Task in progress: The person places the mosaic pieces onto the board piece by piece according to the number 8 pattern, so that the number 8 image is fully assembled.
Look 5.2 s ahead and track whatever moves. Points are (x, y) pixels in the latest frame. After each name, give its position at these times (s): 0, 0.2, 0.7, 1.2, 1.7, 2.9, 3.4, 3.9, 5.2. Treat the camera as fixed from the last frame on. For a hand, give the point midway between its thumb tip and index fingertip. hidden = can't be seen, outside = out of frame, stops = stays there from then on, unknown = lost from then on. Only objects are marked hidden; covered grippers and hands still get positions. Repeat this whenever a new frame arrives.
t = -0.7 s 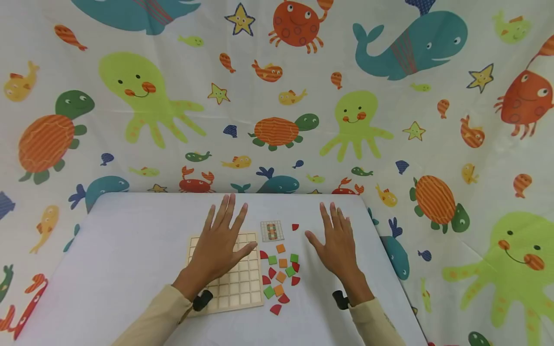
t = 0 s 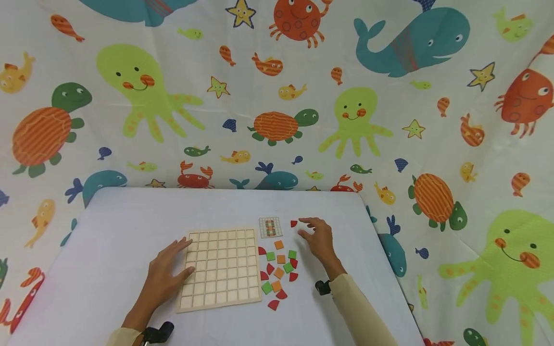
red quarter-circle tile: (262, 251) (262, 251) (262, 251) (262, 251) (261, 247) (229, 238) (215, 245) (211, 244) (214, 247)
left hand: (187, 255) (183, 261) (184, 265) (183, 265) (184, 265) (184, 265) (183, 266) (183, 266) (184, 271)
right hand: (294, 226) (288, 227) (266, 240) (254, 250) (252, 248) (223, 240) (210, 244) (206, 243) (274, 242)

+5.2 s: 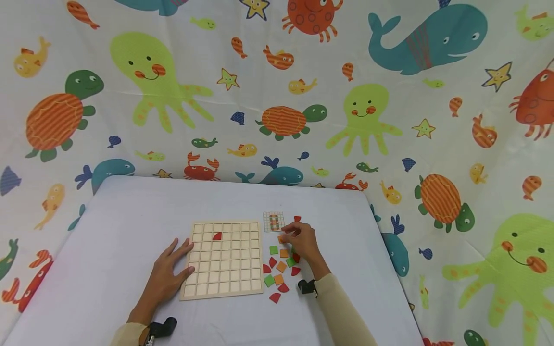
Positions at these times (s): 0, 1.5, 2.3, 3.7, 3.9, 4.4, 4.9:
orange square tile: (282, 238) (265, 231) (230, 236) stops
right hand: (276, 234) (262, 230) (226, 235) (274, 219) (287, 217) stops

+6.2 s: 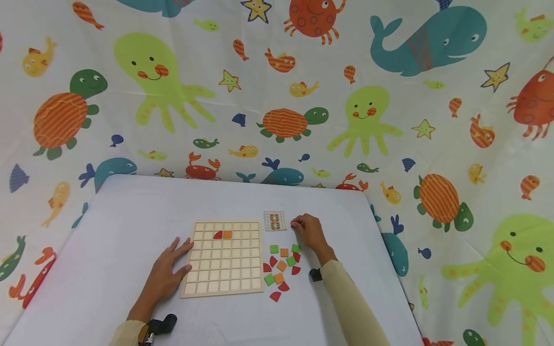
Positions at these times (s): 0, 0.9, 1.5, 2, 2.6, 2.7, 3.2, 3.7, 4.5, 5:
red quarter-circle tile: (293, 224) (250, 232) (236, 232) stops
green square tile: (274, 249) (274, 249) (274, 249) (274, 249) (274, 249) (274, 249) (274, 249) (274, 248) (251, 241) (222, 241)
right hand: (287, 225) (245, 231) (229, 231) (229, 234) (259, 228) (264, 229) (276, 242) (268, 249) (246, 241) (218, 241)

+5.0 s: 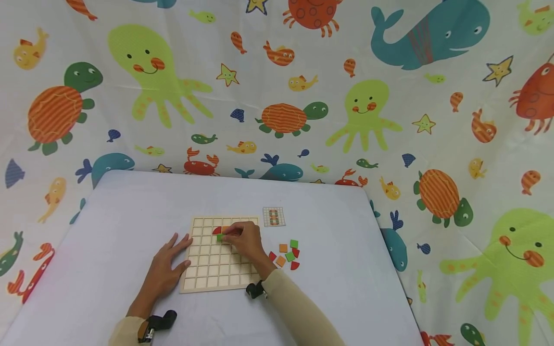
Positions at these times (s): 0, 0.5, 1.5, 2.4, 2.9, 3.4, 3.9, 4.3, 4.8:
green square tile: (293, 244) (293, 244) (293, 244) (293, 244) (294, 243) (288, 241) (268, 235) (254, 233) (238, 237)
right hand: (216, 237) (212, 237) (248, 227) (288, 238) (289, 243) (285, 240) (263, 235) (249, 232) (233, 235)

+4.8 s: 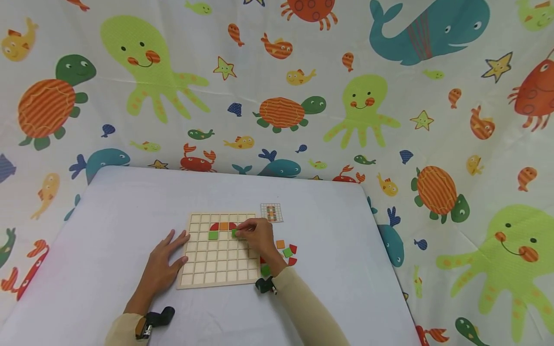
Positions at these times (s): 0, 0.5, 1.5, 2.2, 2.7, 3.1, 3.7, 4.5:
red quarter-circle tile: (269, 253) (269, 253) (269, 253) (267, 249) (266, 248) (264, 241) (238, 235) (213, 243)
right hand: (230, 232) (228, 233) (261, 234) (262, 252) (261, 250) (258, 242) (232, 236) (208, 244)

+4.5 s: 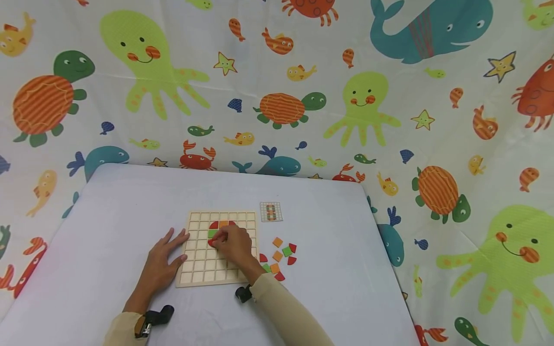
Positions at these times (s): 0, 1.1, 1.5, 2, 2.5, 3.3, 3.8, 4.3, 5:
orange square tile: (278, 242) (278, 242) (277, 241) (276, 241) (257, 239) (223, 242) stops
right hand: (207, 242) (235, 237) (262, 237) (271, 243) (251, 242) (216, 242) (214, 244) (238, 236) (262, 247)

